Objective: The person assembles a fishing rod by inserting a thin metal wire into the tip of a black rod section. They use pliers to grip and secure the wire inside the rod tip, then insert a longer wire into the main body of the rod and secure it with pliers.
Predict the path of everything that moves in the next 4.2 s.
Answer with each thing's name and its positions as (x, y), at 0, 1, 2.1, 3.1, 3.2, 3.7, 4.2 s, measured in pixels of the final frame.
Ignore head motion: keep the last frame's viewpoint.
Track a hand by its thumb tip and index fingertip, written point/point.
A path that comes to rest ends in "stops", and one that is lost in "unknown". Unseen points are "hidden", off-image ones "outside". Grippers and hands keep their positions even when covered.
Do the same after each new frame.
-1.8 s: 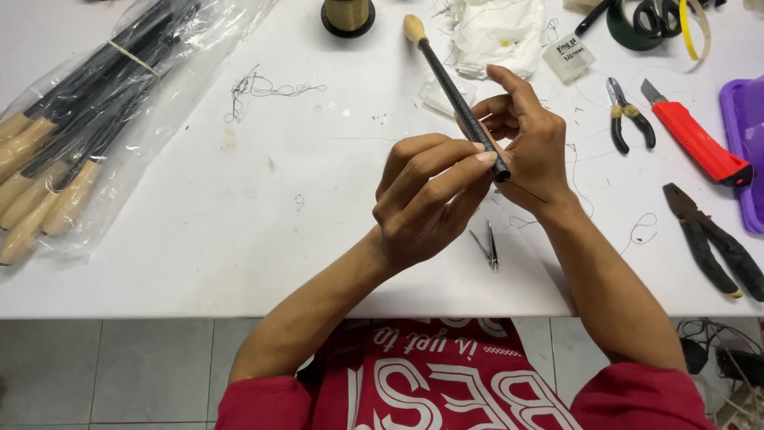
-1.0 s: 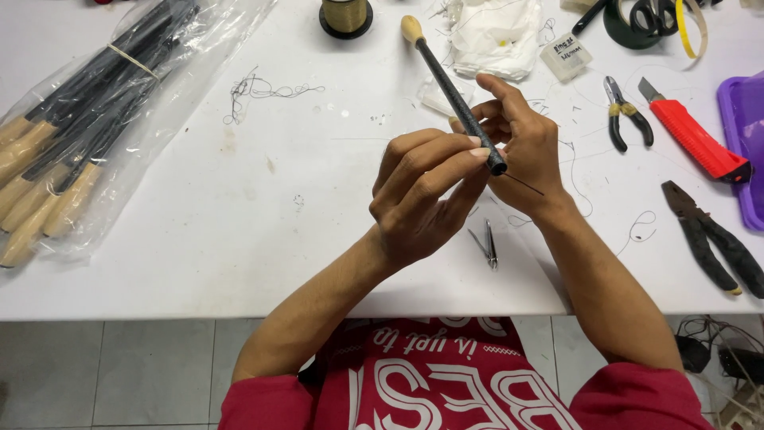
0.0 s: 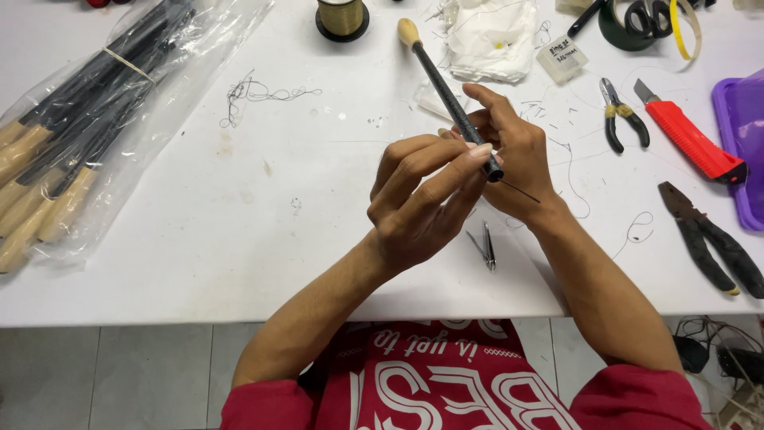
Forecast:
black fishing rod with wooden handle: (451, 103) (467, 125) (253, 233) (405, 218) (413, 229) (390, 268) (385, 248)
left hand: (484, 160)/(489, 153) (643, 235)/(681, 238) (417, 223)/(445, 216) (371, 241)/(405, 213) (376, 242)/(408, 214) (390, 279)/(398, 244) (407, 165)/(431, 179)
right hand: (451, 134)/(466, 87) (507, 160)/(473, 125) (473, 214)/(445, 206) unknown

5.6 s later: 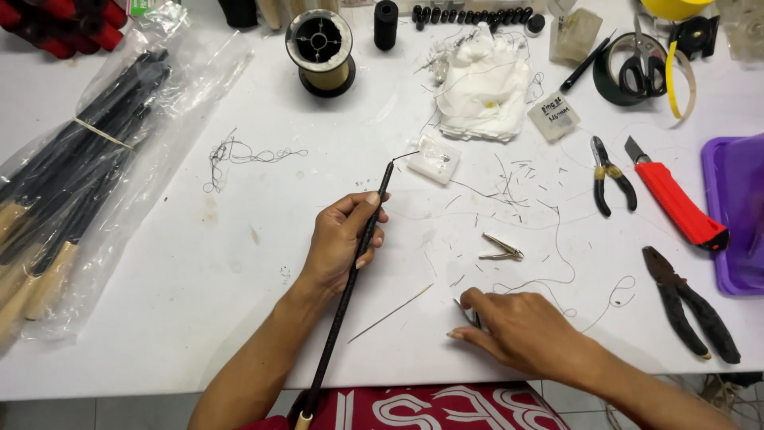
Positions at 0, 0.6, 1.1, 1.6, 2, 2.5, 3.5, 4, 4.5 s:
black fishing rod with wooden handle: (345, 299) (342, 291) (341, 268) (339, 272) (318, 284) (309, 292) stops
silver nail clipper: (470, 314) (455, 261) (488, 261) (490, 254) (469, 238) (381, 176) stops
left hand: (376, 198)/(387, 206) (369, 191)/(379, 199) (369, 187)/(380, 196) (366, 186)/(381, 190) (336, 176)/(352, 175) (331, 177)/(347, 175) stops
right hand: (457, 334)/(473, 309) (444, 275)/(452, 275) (479, 274)/(487, 272) (480, 267)/(488, 267) (470, 229)/(469, 229) (381, 181)/(394, 167) (377, 181)/(391, 168) stops

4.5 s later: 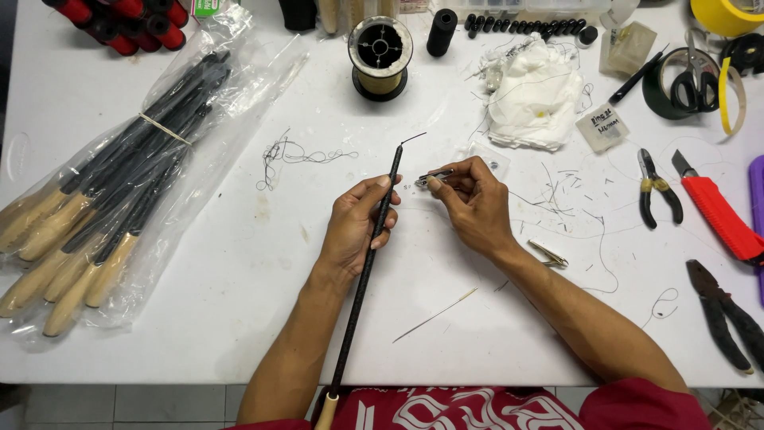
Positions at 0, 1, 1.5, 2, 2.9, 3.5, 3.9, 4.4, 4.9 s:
black fishing rod with wooden handle: (361, 287) (418, 283) (415, 288) (415, 289) (419, 306) (417, 308) stops
silver nail clipper: (434, 178) (521, 163) (518, 164) (522, 163) (510, 209) (503, 211) stops
left hand: (387, 179)/(399, 178) (457, 179)/(466, 180) (454, 189)/(463, 189) (452, 194)/(461, 192) (464, 207)/(475, 210) (464, 213)/(471, 207) stops
right hand: (431, 180)/(442, 172) (522, 167)/(530, 157) (521, 168)/(529, 157) (522, 166)/(531, 156) (505, 219)/(523, 206) (496, 220)/(514, 208) stops

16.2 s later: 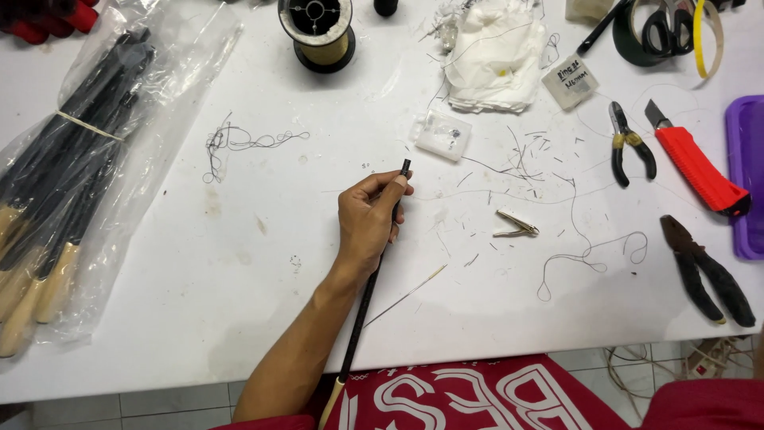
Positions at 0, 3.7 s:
black fishing rod with wooden handle: (365, 301) (374, 286)

